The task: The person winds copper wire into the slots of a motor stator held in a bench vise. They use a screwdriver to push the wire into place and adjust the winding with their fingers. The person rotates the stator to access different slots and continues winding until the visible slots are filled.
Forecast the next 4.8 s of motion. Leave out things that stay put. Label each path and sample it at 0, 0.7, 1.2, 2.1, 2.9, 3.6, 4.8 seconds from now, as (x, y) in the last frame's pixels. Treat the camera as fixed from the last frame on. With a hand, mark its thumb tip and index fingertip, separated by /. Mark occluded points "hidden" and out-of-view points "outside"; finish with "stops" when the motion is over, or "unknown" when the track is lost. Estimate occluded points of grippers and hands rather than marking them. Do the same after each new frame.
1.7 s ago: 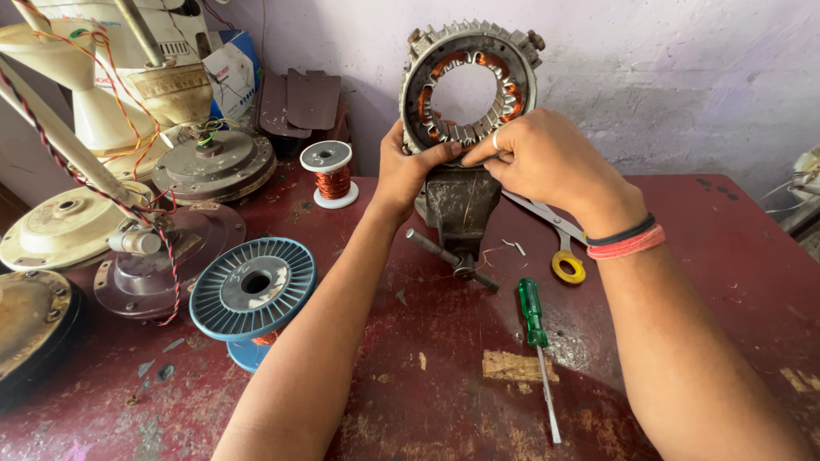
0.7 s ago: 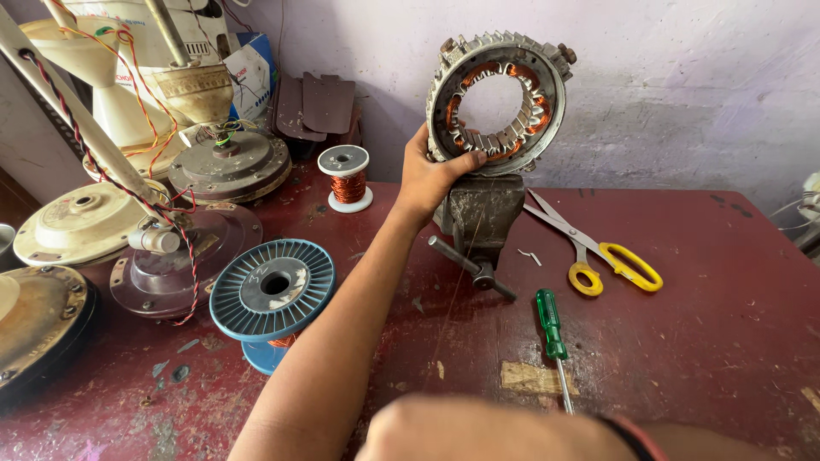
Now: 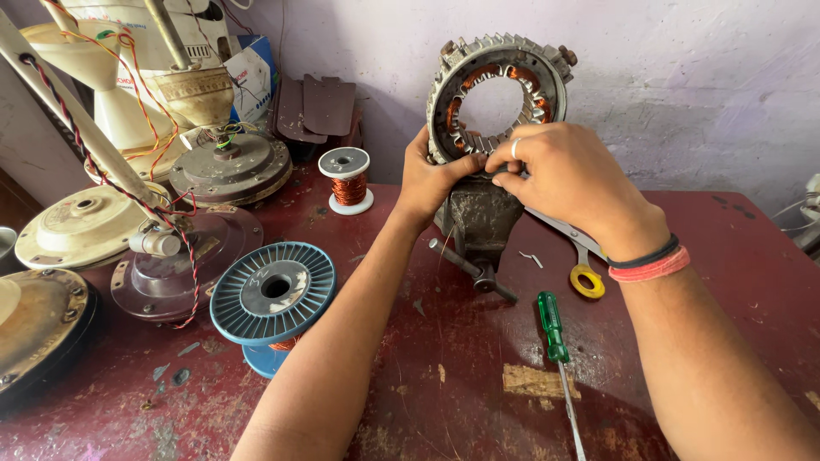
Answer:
thin strand of copper wire: (454, 225) (492, 230) (470, 230) (476, 266) (454, 274) (489, 226) (477, 213)
left hand: (480, 159)/(468, 131) (481, 161)/(468, 133) (485, 156)/(463, 125) (477, 180)/(515, 161) (461, 186)/(504, 168) (482, 170)/(461, 159) (473, 153)/(467, 152)
right hand: (499, 181)/(494, 169) (531, 135)/(523, 113) (511, 198)/(504, 187) (505, 236)/(492, 217) (514, 225)/(498, 215) (512, 146)/(491, 123) (478, 188)/(483, 177)

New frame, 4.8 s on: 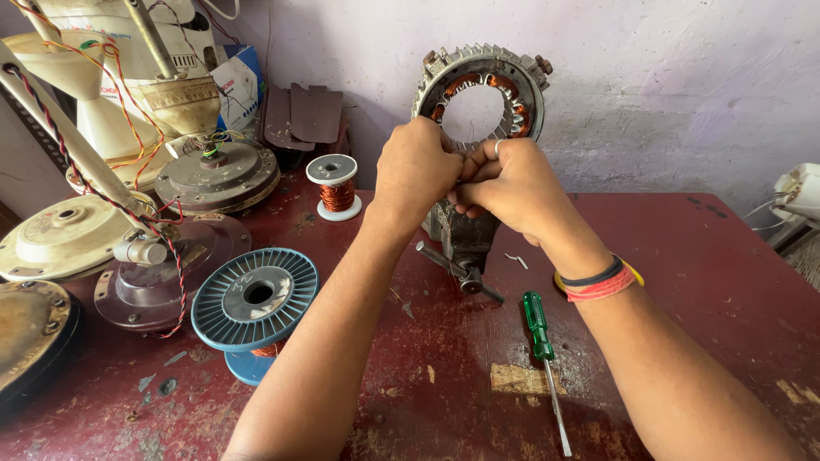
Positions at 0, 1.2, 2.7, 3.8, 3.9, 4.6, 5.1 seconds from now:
thin strand of copper wire: (459, 218) (504, 203) (477, 210) (474, 212) (474, 212) (472, 208) (474, 204)
left hand: (453, 159)/(447, 158) (461, 161)/(441, 117) (386, 105)/(438, 108) (386, 92)/(456, 122) (383, 92)/(455, 125) (384, 91)/(456, 124) (389, 89)/(453, 118)
right hand: (459, 192)/(463, 182) (507, 148)/(510, 146) (473, 172)/(477, 167) (468, 173)/(470, 169) (468, 173)/(470, 169) (464, 171)/(466, 169) (468, 163)/(469, 163)

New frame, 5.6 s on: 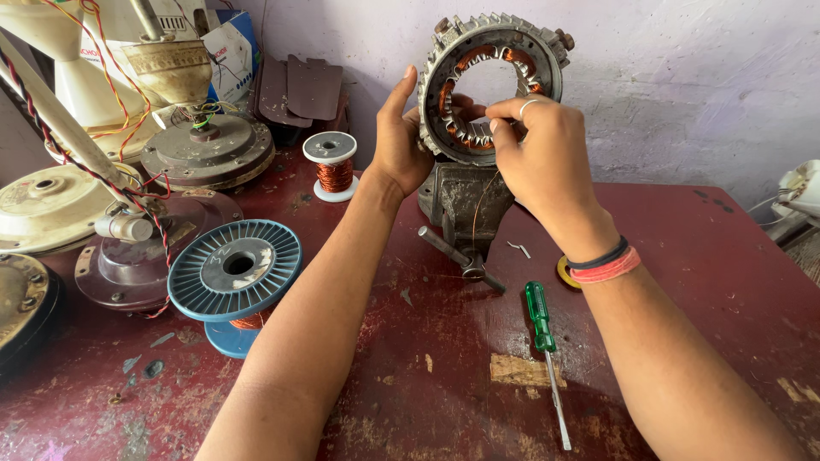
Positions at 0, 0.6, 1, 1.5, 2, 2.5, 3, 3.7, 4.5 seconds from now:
thin strand of copper wire: (487, 186) (487, 189) (482, 195) (498, 196) (465, 187) (457, 200) (455, 193) (455, 213) (449, 235)
left hand: (404, 69)/(467, 100) (406, 74)/(470, 110) (447, 135)/(460, 121) (470, 148)/(464, 134) (473, 150)/(452, 108) (472, 149)/(458, 114) (479, 151)/(456, 114) (481, 152)/(458, 108) (480, 155)/(463, 113)
right hand: (496, 119)/(489, 112) (488, 139)/(484, 120) (484, 145)/(484, 122) (493, 156)/(489, 140) (501, 154)/(502, 146) (499, 149)/(501, 139) (499, 144)/(499, 145) (565, 95)/(564, 79) (580, 96)/(505, 105)

